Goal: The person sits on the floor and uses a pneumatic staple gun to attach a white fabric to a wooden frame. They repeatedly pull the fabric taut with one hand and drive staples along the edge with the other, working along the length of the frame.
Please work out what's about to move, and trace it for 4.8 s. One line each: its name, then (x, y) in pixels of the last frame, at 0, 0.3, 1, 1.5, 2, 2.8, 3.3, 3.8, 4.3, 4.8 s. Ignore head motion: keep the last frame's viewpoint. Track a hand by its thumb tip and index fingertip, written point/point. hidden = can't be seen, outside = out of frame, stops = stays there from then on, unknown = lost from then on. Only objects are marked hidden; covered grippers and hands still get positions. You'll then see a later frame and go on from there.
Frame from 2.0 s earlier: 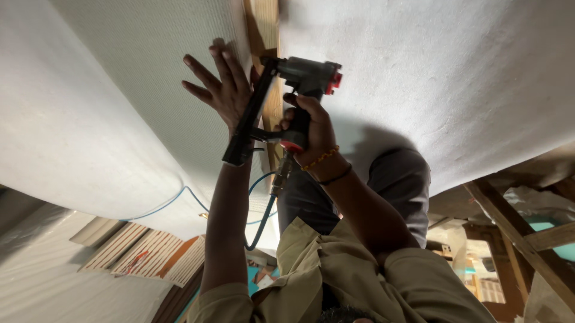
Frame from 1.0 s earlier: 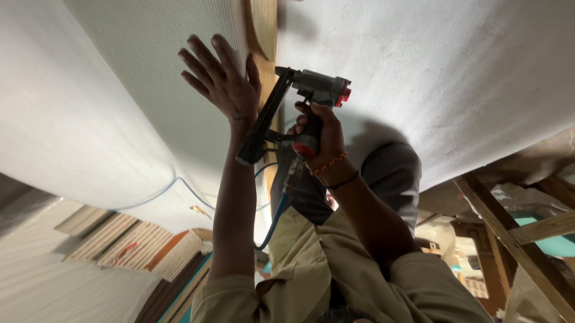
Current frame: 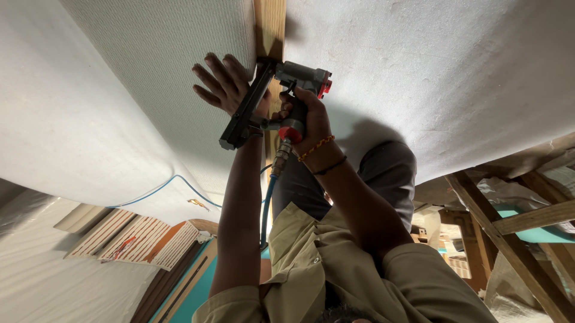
grey and red pneumatic staple gun: (284, 95) (284, 97) (406, 111) (386, 131) stops
off-white ribbed fabric: (175, 72) (177, 75) (187, 90) (199, 125) (203, 120) (205, 127) (205, 127) (206, 123) (204, 119) (199, 118)
left hand: (263, 74)/(224, 59) (265, 73)/(226, 58) (263, 63)/(223, 55) (257, 68)/(214, 47) (132, 84)/(110, 66) (105, 52)/(71, 21) (240, 85)/(221, 57) (261, 82)/(253, 74) (256, 79)/(254, 67) (259, 82)/(259, 75)
right hand: (297, 89)/(291, 94) (299, 88)/(288, 97) (394, 124)/(397, 118) (352, 123)/(337, 113) (260, 97)/(263, 90) (263, 100)/(267, 95) (265, 96)/(261, 85) (261, 97)/(258, 83) (383, 122)/(392, 116) (371, 121)/(380, 115)

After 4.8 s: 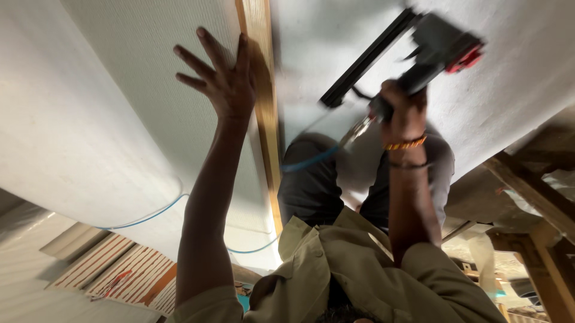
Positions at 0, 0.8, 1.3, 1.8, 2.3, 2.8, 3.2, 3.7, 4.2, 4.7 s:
grey and red pneumatic staple gun: (410, 59) (249, 15) (270, 11) (255, 31) (273, 57) (274, 59) (256, 50) (323, 72) (429, 65) (338, 168)
off-white ribbed fabric: (175, 90) (161, 56) (159, 49) (158, 50) (161, 56) (161, 62) (161, 62) (165, 61) (181, 102) (201, 131)
left hand: (250, 54)/(244, 31) (254, 67)/(225, 45) (250, 62)/(235, 38) (253, 69)/(216, 48) (246, 67)/(216, 47) (249, 77)/(221, 63) (254, 75)/(221, 63) (247, 75)/(219, 60) (252, 77)/(216, 56) (140, 95)/(120, 84)
right hand: (387, 86)/(399, 78) (290, 57)/(271, 64) (307, 65)/(289, 70) (285, 77)/(272, 83) (301, 89)/(285, 96) (299, 98)/(282, 104) (289, 91)/(274, 99) (354, 106)/(343, 116) (448, 71)/(447, 71) (256, 109)/(258, 105)

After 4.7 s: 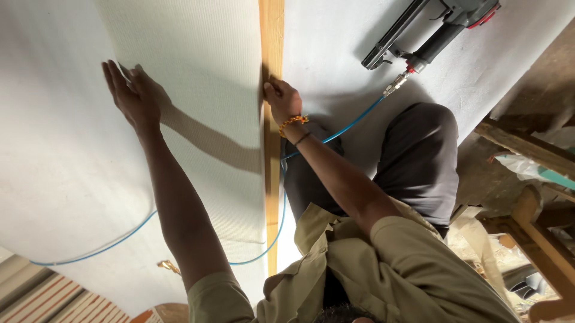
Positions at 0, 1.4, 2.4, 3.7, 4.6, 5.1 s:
grey and red pneumatic staple gun: (433, 23) (433, 23) (461, 18) (294, 29) (295, 72) (318, 81)
off-white ribbed fabric: (198, 108) (197, 102) (196, 87) (184, 62) (189, 58) (194, 60)
left hand: (128, 64)/(103, 54) (259, 65)/(250, 35) (250, 71)/(256, 44) (265, 89)/(249, 62) (255, 80)/(245, 63) (263, 77)/(246, 56)
right hand: (264, 78)/(264, 79) (270, 67)/(268, 57) (433, 15)/(457, 12) (302, 65)/(293, 72) (302, 93)/(293, 97) (327, 102)/(322, 108)

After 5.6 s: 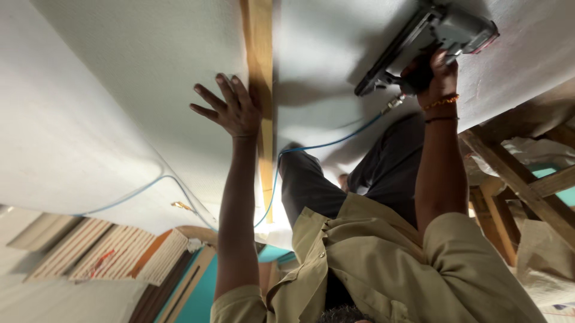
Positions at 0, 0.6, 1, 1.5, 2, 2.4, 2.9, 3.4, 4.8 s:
grey and red pneumatic staple gun: (426, 50) (412, 50) (403, 93) (380, 155) (380, 155) (380, 155) (380, 155) hidden hidden
off-white ribbed fabric: (175, 76) (178, 98) (192, 125) (201, 147) (196, 144) (196, 144) (199, 136) stops
left hand: (250, 85)/(233, 78) (249, 77)/(242, 72) (242, 68)/(239, 62) (247, 71)/(236, 62) (246, 74)/(236, 77) (246, 68)/(235, 72) (202, 69)/(163, 49) (193, 98)/(164, 75) (242, 94)/(243, 86)
right hand: (442, 46)/(428, 49) (451, 23)/(426, 37) (431, 37)/(434, 42) (252, 122)/(252, 111) (250, 106)/(259, 102) (252, 115)/(257, 112) (258, 112)/(254, 108) (259, 114)/(252, 102) unknown

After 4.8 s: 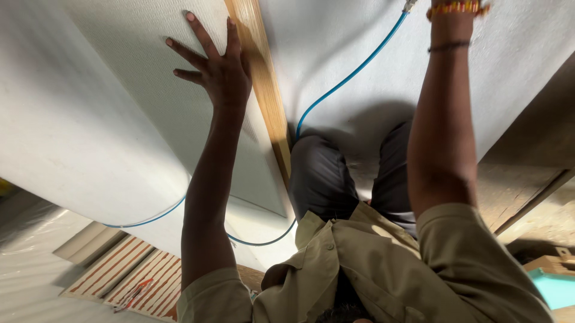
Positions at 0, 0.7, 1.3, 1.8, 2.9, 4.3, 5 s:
grey and red pneumatic staple gun: hidden (301, 4) (254, 19) (280, 35) (270, 66) (397, 67) (397, 67)
off-white ribbed fabric: (189, 90) (177, 77) (180, 74) (171, 63) (175, 66) (208, 117) (211, 120)
left hand: (242, 44)/(232, 18) (257, 68)/(244, 40) (265, 73)/(222, 56) (256, 69)/(238, 44) (264, 73)/(227, 51) (210, 65)/(176, 44) (136, 88)/(122, 72)

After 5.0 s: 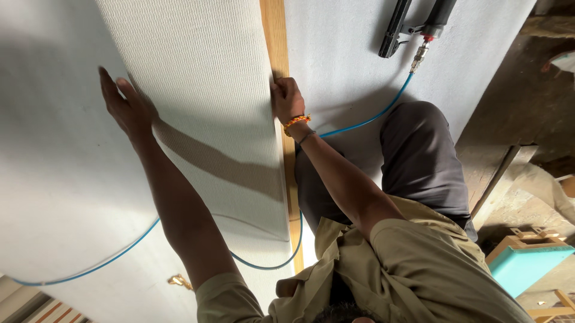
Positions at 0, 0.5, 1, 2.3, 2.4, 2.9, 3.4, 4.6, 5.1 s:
grey and red pneumatic staple gun: (417, 18) (417, 18) (417, 18) (402, 48) (404, 46) (321, 50) (295, 53) (401, 65) (374, 80)
off-white ribbed fabric: (202, 112) (213, 116) (207, 119) (197, 104) (201, 101) (189, 67) (184, 64) (210, 104) (209, 116)
left hand: (114, 70)/(93, 56) (149, 29)/(105, 11) (267, 60)/(257, 30) (241, 77)/(246, 52) (246, 78)/(253, 53) (263, 82)/(259, 56) (260, 91)/(261, 68) (253, 85)/(260, 59) (254, 76)/(256, 54)
right hand: (271, 73)/(274, 74) (276, 74)/(276, 66) (275, 76)/(271, 65) (403, 45)/(412, 45) (393, 53)/(394, 57) (314, 73)/(300, 82) (303, 69)/(290, 81) (412, 69)/(441, 57) (260, 118)/(261, 115)

